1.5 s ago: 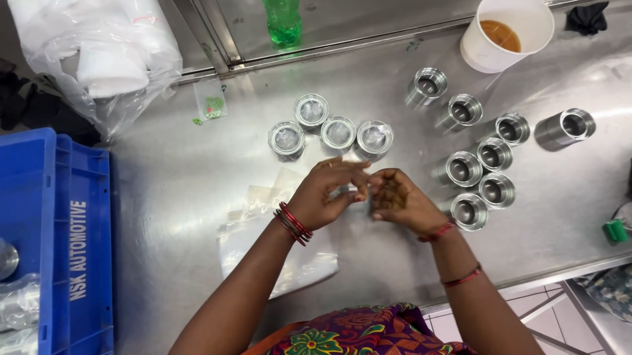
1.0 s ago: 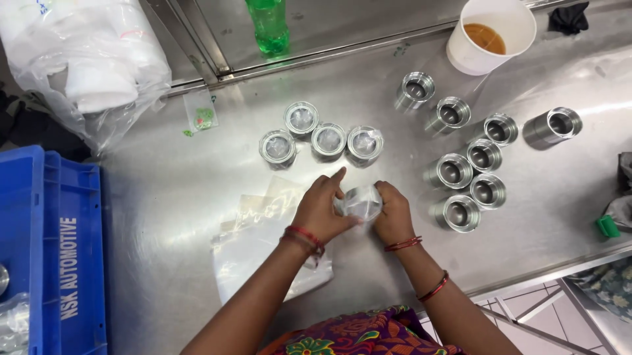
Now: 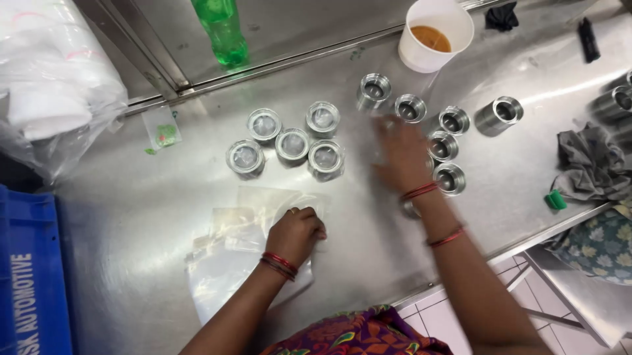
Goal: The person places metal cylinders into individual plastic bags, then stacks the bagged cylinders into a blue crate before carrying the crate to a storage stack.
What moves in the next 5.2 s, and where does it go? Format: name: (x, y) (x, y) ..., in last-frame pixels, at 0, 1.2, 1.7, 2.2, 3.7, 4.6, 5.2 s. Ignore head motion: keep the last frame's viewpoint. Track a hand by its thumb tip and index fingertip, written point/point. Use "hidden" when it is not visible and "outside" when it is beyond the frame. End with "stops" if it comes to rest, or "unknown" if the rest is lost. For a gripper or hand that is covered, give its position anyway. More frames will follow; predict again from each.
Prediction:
metal cylinder: (413, 168) (324, 217) (360, 164) (354, 141) stops
metal cylinder: (411, 207) (411, 207) (411, 207) (376, 249) (367, 183) (355, 184) (355, 184)
metal cylinder: (447, 179) (447, 179) (447, 179) (447, 179) (447, 179) (343, 231) (345, 221)
clear plastic bag: hidden hidden hidden (327, 232) (361, 183) hidden hidden
clear plastic bag: hidden hidden hidden hidden hidden (365, 233) (347, 219)
left hand: (319, 232)/(317, 232) (327, 215)/(325, 206) (304, 246)/(303, 242) (332, 232)/(331, 228) (322, 254)/(323, 252) (356, 231)/(355, 221) (335, 224)/(331, 206)
right hand: (378, 162)/(374, 121) (341, 227)/(341, 209) (374, 207)/(370, 171) (380, 256)/(389, 215) (372, 213)/(367, 178) (339, 236)/(335, 211) (349, 224)/(357, 208)

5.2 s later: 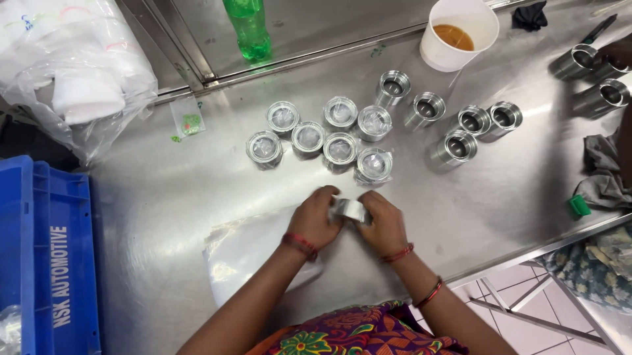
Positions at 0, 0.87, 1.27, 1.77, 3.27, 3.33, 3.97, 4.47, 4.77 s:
metal cylinder: (350, 210) (309, 184) (309, 184) (309, 184) (309, 184) (309, 184) (309, 184) (309, 184) (325, 185)
metal cylinder: (456, 148) (408, 193) (378, 234) (343, 225) (385, 188) stops
metal cylinder: (426, 108) (426, 108) (426, 108) (426, 108) (381, 232) (370, 243) (342, 227) (354, 215) (356, 197)
clear plastic bag: hidden (340, 246) (354, 239) (346, 230) hidden hidden hidden hidden hidden
clear plastic bag: hidden hidden hidden hidden (348, 247) (350, 258) (343, 229) (351, 214) hidden
left hand: (337, 216)/(334, 198) (340, 231)/(338, 228) (353, 232)/(351, 230) (341, 236)/(335, 215) (351, 237)/(353, 233) (358, 237)/(359, 232) (343, 207)/(344, 204) (338, 219)/(335, 205) (330, 199)/(328, 174)
right hand: (351, 217)/(360, 201) (397, 211)/(437, 163) (374, 251)/(366, 205) (350, 226)/(356, 218) (375, 251)/(371, 217) (361, 260)/(355, 212) (330, 230)/(350, 188) (351, 231)/(352, 209) (364, 227)/(359, 198)

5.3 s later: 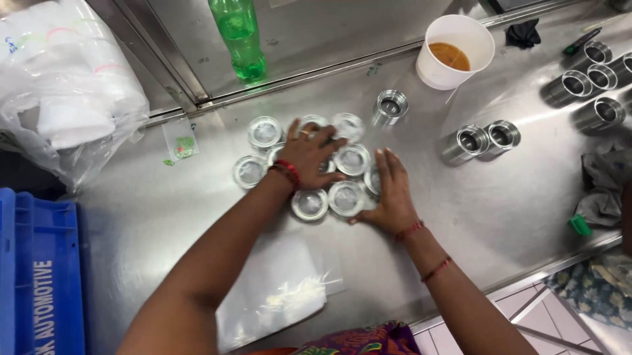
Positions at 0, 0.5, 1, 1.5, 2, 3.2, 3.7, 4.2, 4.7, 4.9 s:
metal cylinder: (280, 158) (236, 157) stops
metal cylinder: (318, 161) (272, 153) stops
metal cylinder: (312, 128) (252, 124) stops
metal cylinder: (347, 129) (278, 103) stops
metal cylinder: (353, 160) (296, 129) stops
metal cylinder: (376, 179) (327, 145) stops
metal cylinder: (346, 198) (300, 178) stops
metal cylinder: (390, 106) (365, 106) (319, 220) (314, 234) (350, 193) (337, 190) stops
metal cylinder: (466, 143) (466, 143) (466, 143) (466, 143) (466, 143) (341, 225) (362, 216) (401, 173) stops
metal cylinder: (499, 137) (499, 137) (499, 137) (499, 137) (499, 137) (499, 137) (499, 137) (457, 153) (331, 253) (281, 319)
clear plastic bag: hidden hidden hidden hidden hidden (348, 243) (361, 216) hidden hidden hidden
clear plastic bag: hidden hidden hidden hidden hidden hidden hidden hidden (312, 263) (333, 286)
left hand: (343, 181)/(345, 140) (312, 256)/(307, 250) (315, 230)/(315, 223) (327, 246)/(318, 207) (312, 264)/(312, 255) (333, 235)/(331, 230) (316, 234)/(313, 217) (318, 265)/(314, 266) (319, 251)/(323, 248) (335, 254)/(336, 249)
right hand: (349, 222)/(382, 151) (375, 125)/(365, 92) (340, 231)/(341, 202) (332, 228)/(337, 217) (367, 216)/(357, 185) (341, 233)/(344, 213) (368, 221)/(370, 211) (454, 164)/(467, 134) (353, 249)/(348, 228) (324, 282)/(311, 231)

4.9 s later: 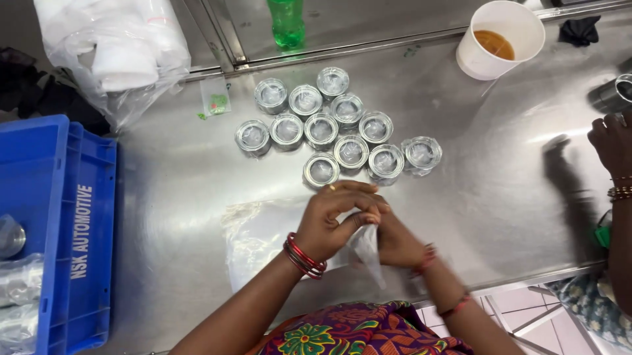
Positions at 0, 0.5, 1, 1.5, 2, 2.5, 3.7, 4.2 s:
metal cylinder: (253, 137) (253, 137) (253, 137) (253, 137) (253, 137) (253, 137) (83, 194) (55, 236)
metal cylinder: (322, 172) (322, 172) (340, 175) (335, 181) (329, 188) outside hidden hidden
metal cylinder: (352, 153) (352, 153) (352, 153) (354, 167) (357, 180) outside hidden hidden
metal cylinder: (386, 163) (386, 163) (386, 163) (387, 199) (338, 217) outside hidden hidden
metal cylinder: (373, 227) (391, 206) (402, 160) (395, 181) (383, 189) outside outside hidden
clear plastic bag: (367, 251) (389, 210) hidden hidden hidden hidden hidden hidden
left hand: (377, 219)/(378, 215) (381, 207)/(377, 192) (349, 196)/(335, 151) (375, 168)/(381, 134) (358, 199)/(344, 160) (13, 292)/outside (67, 266)/(84, 223) (69, 254)/(92, 204)
right hand: (355, 251)/(348, 202) (397, 214)/(396, 196) (409, 177)/(407, 160) (388, 206)/(400, 173) (372, 200)/(368, 159) outside (98, 225)/(101, 168) (55, 227)/(34, 195)

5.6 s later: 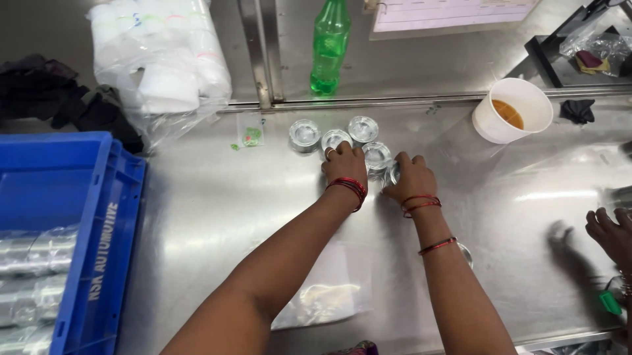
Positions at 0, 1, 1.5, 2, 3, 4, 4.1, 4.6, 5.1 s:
metal cylinder: (304, 135) (304, 135) (304, 135) (305, 152) (308, 181) (100, 231) (127, 227) hidden hidden
metal cylinder: (336, 166) (114, 221) hidden hidden hidden hidden hidden hidden hidden
metal cylinder: (336, 142) (336, 142) (336, 142) (307, 147) (318, 196) hidden hidden hidden hidden
metal cylinder: (363, 130) (363, 130) (363, 130) (365, 135) (353, 179) (133, 225) hidden hidden hidden
metal cylinder: (375, 157) (375, 157) (375, 157) (375, 157) (349, 202) hidden hidden hidden hidden
metal cylinder: (395, 174) (149, 222) hidden hidden hidden hidden hidden hidden hidden
metal cylinder: hidden hidden hidden hidden hidden hidden hidden (462, 247) (456, 299)
left hand: (358, 177)/(350, 151) (81, 198)/(98, 196) (90, 209)/(80, 202) (310, 166)/(316, 132) (333, 194)/(310, 169) (135, 255)/(149, 199) (161, 243)/(153, 202) (172, 283)/(160, 239) (390, 266)/(382, 256)
right hand: (386, 192)/(398, 160) (94, 202)/(123, 194) (259, 162)/(275, 126) (364, 146)/(372, 118) (343, 193)/(343, 170) (157, 243)/(159, 195) (152, 243)/(151, 201) (330, 244)/(331, 220) (428, 308)/(458, 269)

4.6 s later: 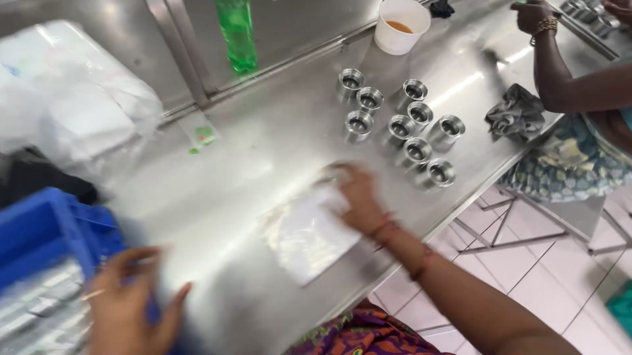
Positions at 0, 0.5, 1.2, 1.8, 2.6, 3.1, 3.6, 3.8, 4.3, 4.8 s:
metal cylinder: (439, 174) (446, 219) (408, 214) (383, 194) (336, 155) stops
metal cylinder: (357, 125) (357, 125) (357, 125) (357, 125) (369, 195) (376, 190) (381, 178) (350, 153) (321, 130) (321, 130)
metal cylinder: (368, 101) (368, 101) (368, 101) (368, 101) (368, 101) (368, 101) (368, 101) (368, 101) (390, 179) (374, 185)
clear plastic bag: hidden hidden (407, 213) (373, 201) hidden hidden hidden hidden hidden hidden
clear plastic bag: hidden hidden hidden hidden (354, 215) (376, 200) (375, 181) hidden hidden hidden
clear plastic bag: hidden hidden hidden hidden hidden hidden hidden hidden (357, 202) (386, 186)
left hand: (188, 287)/(162, 251) (382, 211)/(373, 204) (406, 191)/(406, 182) (364, 209)/(359, 200) (355, 210)/(353, 205) (371, 206)/(361, 183) (356, 212)/(344, 197) (355, 238)/(353, 236) (359, 202)/(357, 199) (371, 176)/(367, 170)
right hand: (324, 209)/(318, 187) (424, 237)/(441, 194) (384, 221)/(381, 181) (369, 211)/(374, 205) (370, 209)/(367, 185) (367, 195)/(373, 185) (381, 186)/(382, 178) (358, 176)/(344, 155) (388, 195)/(380, 166) (357, 196)/(359, 177)

